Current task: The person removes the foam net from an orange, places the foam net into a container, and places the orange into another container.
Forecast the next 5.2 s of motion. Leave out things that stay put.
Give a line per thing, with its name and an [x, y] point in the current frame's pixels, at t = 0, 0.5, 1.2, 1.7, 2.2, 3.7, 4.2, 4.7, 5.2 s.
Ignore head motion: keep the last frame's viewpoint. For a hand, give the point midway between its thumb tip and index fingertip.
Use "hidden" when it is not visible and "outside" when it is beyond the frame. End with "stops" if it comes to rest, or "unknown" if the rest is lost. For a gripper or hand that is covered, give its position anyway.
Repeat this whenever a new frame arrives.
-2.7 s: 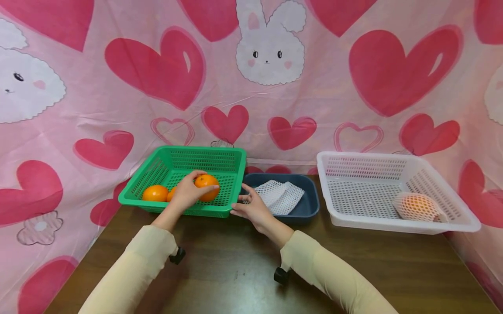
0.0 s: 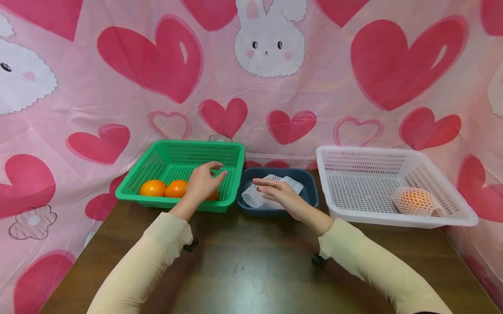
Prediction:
orange: [416, 201] [416, 201] [416, 201] [416, 201] hidden [410, 200] [404, 199] [393, 195] [382, 190]
white foam net: [415, 201] [415, 201] [415, 201] [415, 201] hidden [406, 200] [400, 199] [390, 195] [379, 190]
left hand: [224, 170] [244, 172] [277, 181] [299, 189] [318, 195] [328, 191] stops
right hand: [258, 184] [286, 183] [331, 178] [364, 179] [393, 183] [412, 200] [406, 198] [394, 194] [380, 192]

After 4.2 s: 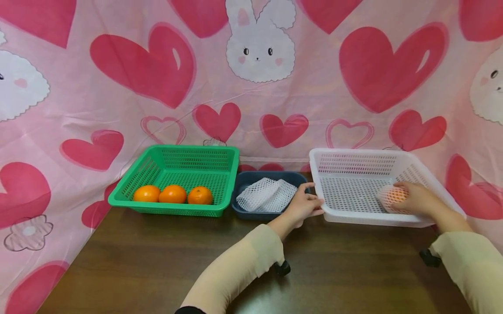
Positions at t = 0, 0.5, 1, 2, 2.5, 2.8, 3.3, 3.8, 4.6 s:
orange: [395, 199] [385, 195] [374, 190] [348, 185] [336, 189] [327, 191] [311, 200] [302, 213] [282, 227]
white foam net: [391, 199] [382, 195] [371, 190] [344, 185] [332, 189] [322, 191] [308, 200] [299, 214] [279, 227]
left hand: [322, 192] [322, 193] [322, 194] [322, 195] [318, 196] [314, 200] [300, 213] [289, 228] [269, 231]
right hand: [397, 197] [386, 194] [372, 192] [344, 188] [333, 191] [325, 193] [308, 201] [297, 214] [277, 226]

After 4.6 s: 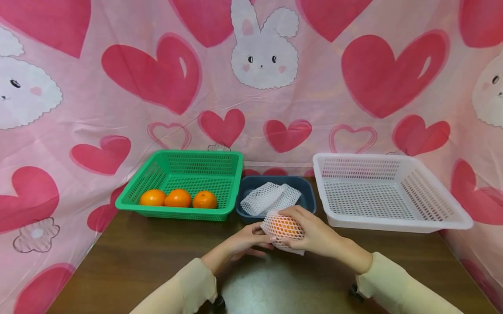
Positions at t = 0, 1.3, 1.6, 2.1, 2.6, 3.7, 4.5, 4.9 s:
orange: [286, 230] [277, 243] [277, 242] [278, 246] [282, 248] [285, 249] [288, 253] [289, 254]
white foam net: [283, 230] [275, 243] [275, 243] [278, 245] [281, 247] [285, 248] [288, 251] [288, 251]
left hand: [273, 235] [267, 237] [267, 237] [270, 239] [275, 237] [277, 234] [281, 245] [281, 240]
right hand: [281, 230] [272, 244] [273, 240] [275, 229] [279, 231] [285, 230] [289, 244] [288, 241]

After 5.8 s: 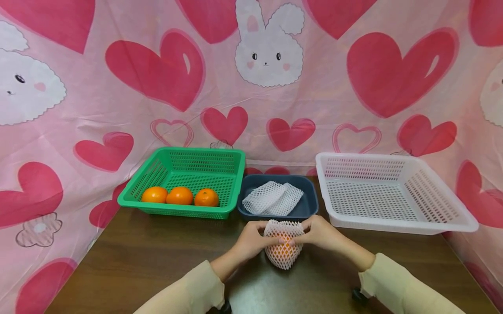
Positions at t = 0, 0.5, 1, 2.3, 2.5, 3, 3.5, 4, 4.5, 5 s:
orange: [283, 249] [280, 249] [274, 247] [269, 245] stops
white foam net: [283, 242] [283, 241] [279, 238] [273, 230] [272, 229] [277, 220] [284, 202] [284, 197] stops
left hand: [283, 238] [282, 236] [278, 233] [277, 244] [275, 245] stops
right hand: [297, 246] [283, 240] [284, 247] [277, 235] [278, 233] [281, 222] [288, 205] [292, 194] [296, 188] [289, 196]

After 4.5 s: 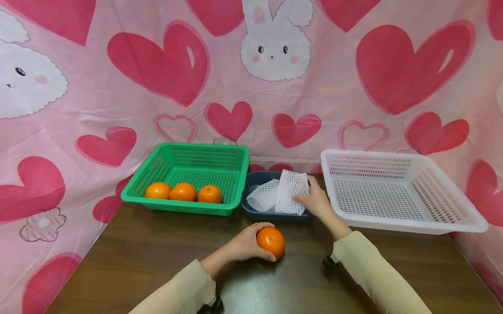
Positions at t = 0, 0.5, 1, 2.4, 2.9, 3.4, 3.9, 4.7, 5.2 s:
orange: [270, 242] [270, 243] [270, 243] [264, 237] [253, 229] [238, 220] [221, 202] [190, 170] [184, 166]
left hand: [275, 244] [275, 245] [275, 244] [269, 236] [258, 225] [241, 214] [223, 196] [189, 163] [182, 160]
right hand: [300, 186] [293, 194] [288, 203] [276, 189] [262, 192] [249, 194] [243, 193] stops

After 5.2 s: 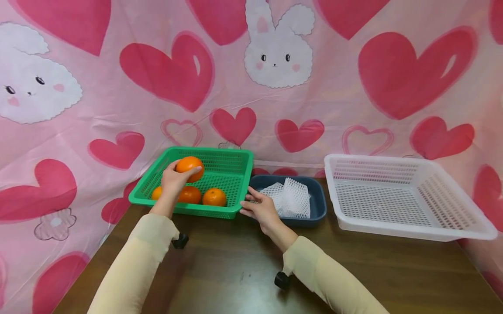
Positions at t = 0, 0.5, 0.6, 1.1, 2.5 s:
orange: [189, 169] [181, 173] [179, 173] [178, 174] hidden
left hand: [187, 163] [177, 165] [175, 166] [175, 169] unknown

